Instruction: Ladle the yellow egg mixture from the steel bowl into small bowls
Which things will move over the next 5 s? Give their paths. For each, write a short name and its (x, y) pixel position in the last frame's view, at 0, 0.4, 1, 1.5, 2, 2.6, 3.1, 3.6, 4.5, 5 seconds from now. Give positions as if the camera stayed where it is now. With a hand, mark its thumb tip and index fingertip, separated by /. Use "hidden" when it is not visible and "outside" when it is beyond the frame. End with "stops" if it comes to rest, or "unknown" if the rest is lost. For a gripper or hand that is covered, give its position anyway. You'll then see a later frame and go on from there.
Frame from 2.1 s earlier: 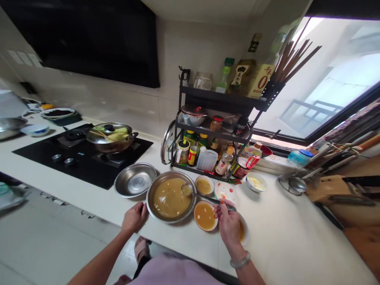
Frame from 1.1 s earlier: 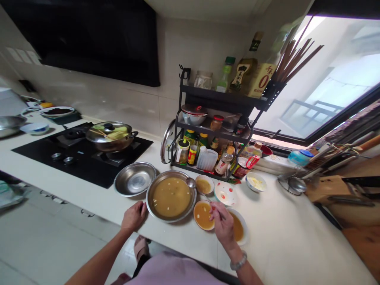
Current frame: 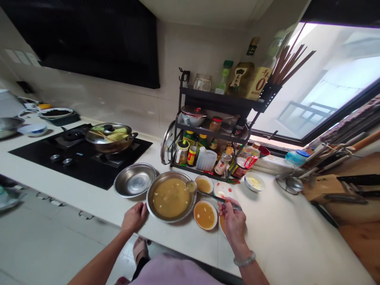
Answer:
metal ladle with dark handle: (213, 196) (222, 193) (199, 203) (205, 201) (221, 193) (207, 197) (201, 201) (209, 198) (215, 194) (197, 202)
right hand: (226, 199)/(226, 198) (230, 199)/(229, 197) (208, 210)/(205, 207) (218, 203)/(217, 202) (233, 196)/(233, 196) (218, 210)/(213, 204) (213, 202)/(211, 201) (223, 199)/(221, 199) (225, 207)/(221, 202) (206, 204)/(204, 202)

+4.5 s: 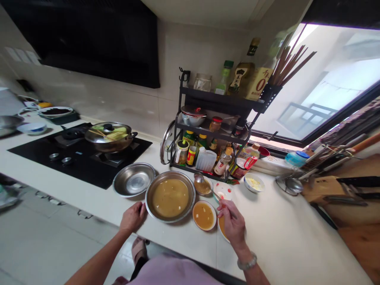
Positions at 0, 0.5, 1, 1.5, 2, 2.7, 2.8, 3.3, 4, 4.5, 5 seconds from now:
metal ladle with dark handle: (214, 195) (196, 202) (204, 201) (222, 194) (206, 197) (202, 202) (204, 202) (222, 194) (198, 202) (197, 203) (208, 200)
right hand: (224, 208)/(220, 203) (205, 205)/(203, 203) (217, 203)/(215, 202) (233, 197)/(233, 196) (217, 208)/(211, 203) (214, 204)/(212, 203) (216, 204)/(214, 203) (234, 197)/(233, 196) (208, 211)/(202, 207) (209, 204)/(207, 203) (221, 202)/(220, 201)

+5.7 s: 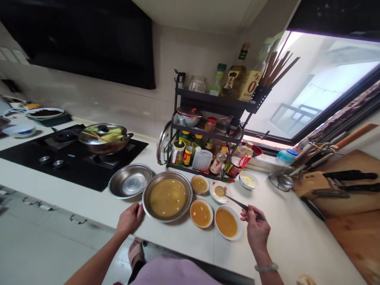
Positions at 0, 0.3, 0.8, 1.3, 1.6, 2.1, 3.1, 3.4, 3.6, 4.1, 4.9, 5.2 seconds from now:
metal ladle with dark handle: (237, 203) (236, 202) (189, 204) (195, 202) (205, 202) (238, 202) (188, 205) (195, 203) (202, 203) (235, 201) (209, 203) (187, 205)
right hand: (249, 206)/(249, 206) (245, 215)/(241, 210) (199, 212)/(194, 210) (208, 203)/(206, 203) (218, 203)/(217, 203) (251, 207)/(251, 206) (198, 207)/(195, 205) (208, 204)/(207, 204) (215, 205)/(214, 204) (249, 206)/(248, 205) (220, 212)/(216, 207) (196, 211)/(193, 208)

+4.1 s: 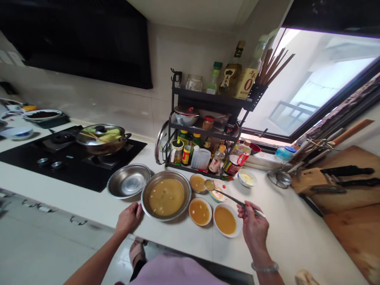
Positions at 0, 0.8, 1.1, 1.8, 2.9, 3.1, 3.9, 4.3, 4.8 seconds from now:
metal ladle with dark handle: (233, 199) (207, 201) (186, 204) (203, 200) (219, 196) (195, 201) (196, 201) (219, 199) (238, 203)
right hand: (246, 203)/(246, 202) (218, 209)/(213, 205) (195, 209)/(192, 206) (215, 202)/(215, 201) (228, 212)/(226, 206) (204, 210)/(200, 206) (209, 203)/(208, 203) (232, 202)/(232, 201) (247, 210)/(246, 206)

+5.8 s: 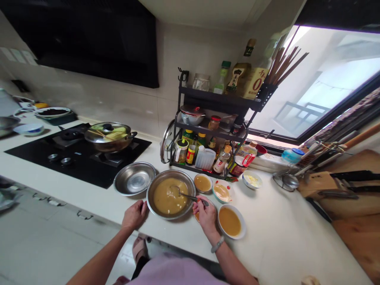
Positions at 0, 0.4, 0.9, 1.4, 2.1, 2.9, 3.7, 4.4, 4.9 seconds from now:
metal ladle with dark handle: (189, 197) (197, 202) (219, 199) (244, 202) (195, 196) (200, 200) (244, 201) (197, 198) (195, 199)
right hand: (198, 199)/(196, 197) (210, 204)/(209, 202) (233, 204)/(233, 203) (255, 209)/(253, 206) (205, 204)/(200, 200) (212, 201)/(210, 201) (255, 209)/(253, 206) (206, 205)/(200, 202) (206, 200)/(204, 198)

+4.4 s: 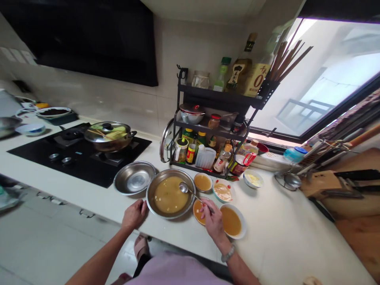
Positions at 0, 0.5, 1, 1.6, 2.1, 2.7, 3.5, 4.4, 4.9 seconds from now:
metal ladle with dark handle: (196, 198) (195, 198) (208, 201) (246, 203) (216, 200) (194, 202) (235, 199) (202, 202) (195, 204)
right hand: (205, 205)/(200, 201) (206, 199)/(204, 198) (221, 203)/(220, 203) (257, 211)/(255, 207) (229, 213)/(224, 207) (206, 204)/(204, 203) (251, 204)/(249, 203) (214, 212)/(209, 208) (207, 205)/(206, 204)

